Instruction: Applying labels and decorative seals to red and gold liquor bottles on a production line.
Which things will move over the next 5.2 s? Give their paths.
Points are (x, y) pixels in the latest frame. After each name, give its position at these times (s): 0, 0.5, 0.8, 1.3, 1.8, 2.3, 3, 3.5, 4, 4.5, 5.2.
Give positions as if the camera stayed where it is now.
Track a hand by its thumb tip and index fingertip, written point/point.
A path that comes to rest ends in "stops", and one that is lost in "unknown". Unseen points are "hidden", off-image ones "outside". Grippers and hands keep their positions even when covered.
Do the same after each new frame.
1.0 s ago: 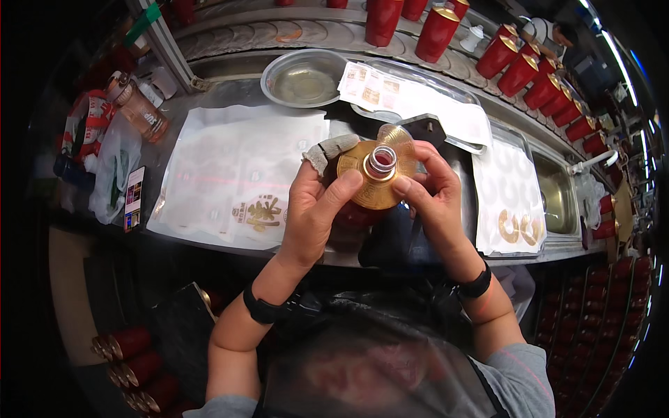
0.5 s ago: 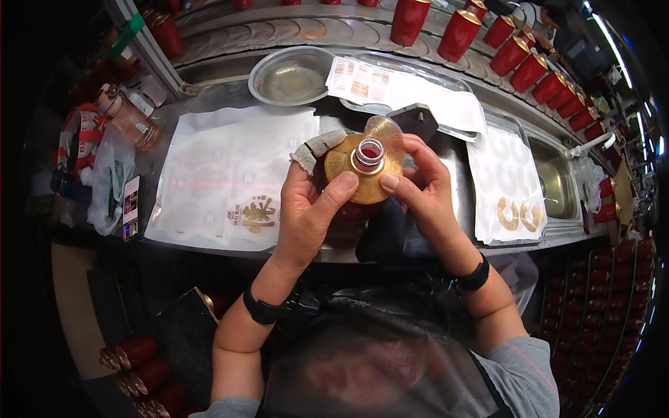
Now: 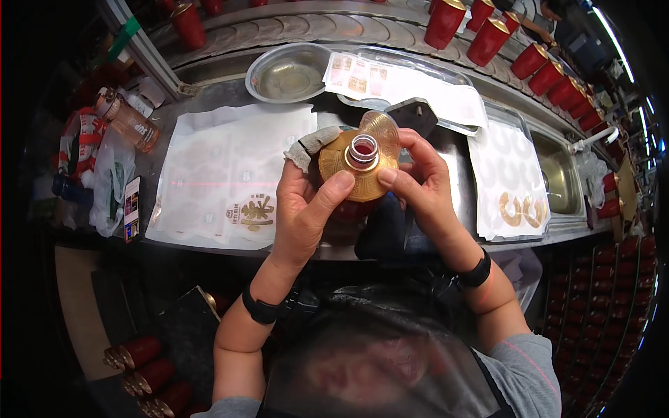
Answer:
curved gold decal: (380, 147) (381, 147) (383, 147) (385, 145) (385, 145) (386, 142) (386, 143) (382, 146) (378, 155) (376, 163) (372, 179)
left hand: (347, 175)/(334, 131) (347, 176)/(334, 133) (350, 176)/(335, 132) (350, 173)/(339, 135) (340, 174)/(338, 134) (339, 187)/(329, 141) (343, 204)/(334, 165) (380, 223)/(372, 196) (381, 207)/(337, 146) (360, 185)/(345, 134) (355, 212)/(350, 141)
right hand: (381, 172)/(380, 144) (379, 170)/(380, 144) (377, 174)/(380, 144) (379, 176)/(382, 144) (380, 179)/(383, 143) (380, 178)/(383, 143) (378, 178)/(382, 146) (382, 159)/(382, 145) (388, 161)/(376, 143) (376, 175)/(376, 150) (377, 183)/(375, 162)

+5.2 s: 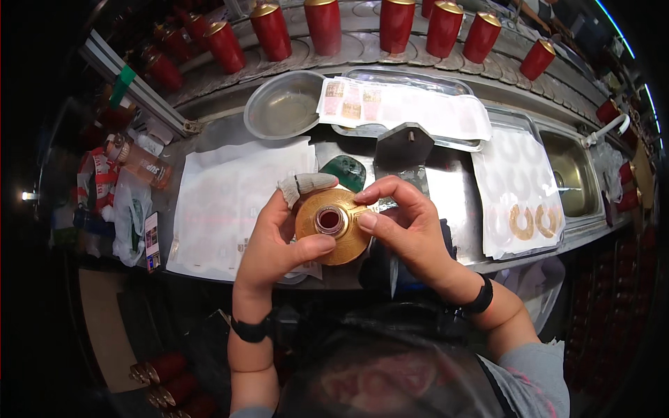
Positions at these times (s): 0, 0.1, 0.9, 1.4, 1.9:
left hand: (336, 253)/(331, 180) (344, 247)/(329, 184) (326, 249)/(333, 199) stops
right hand: (358, 221)/(357, 199) (357, 224)/(358, 200) (346, 247)/(353, 198) (348, 246)/(353, 197) (364, 249)/(351, 197)

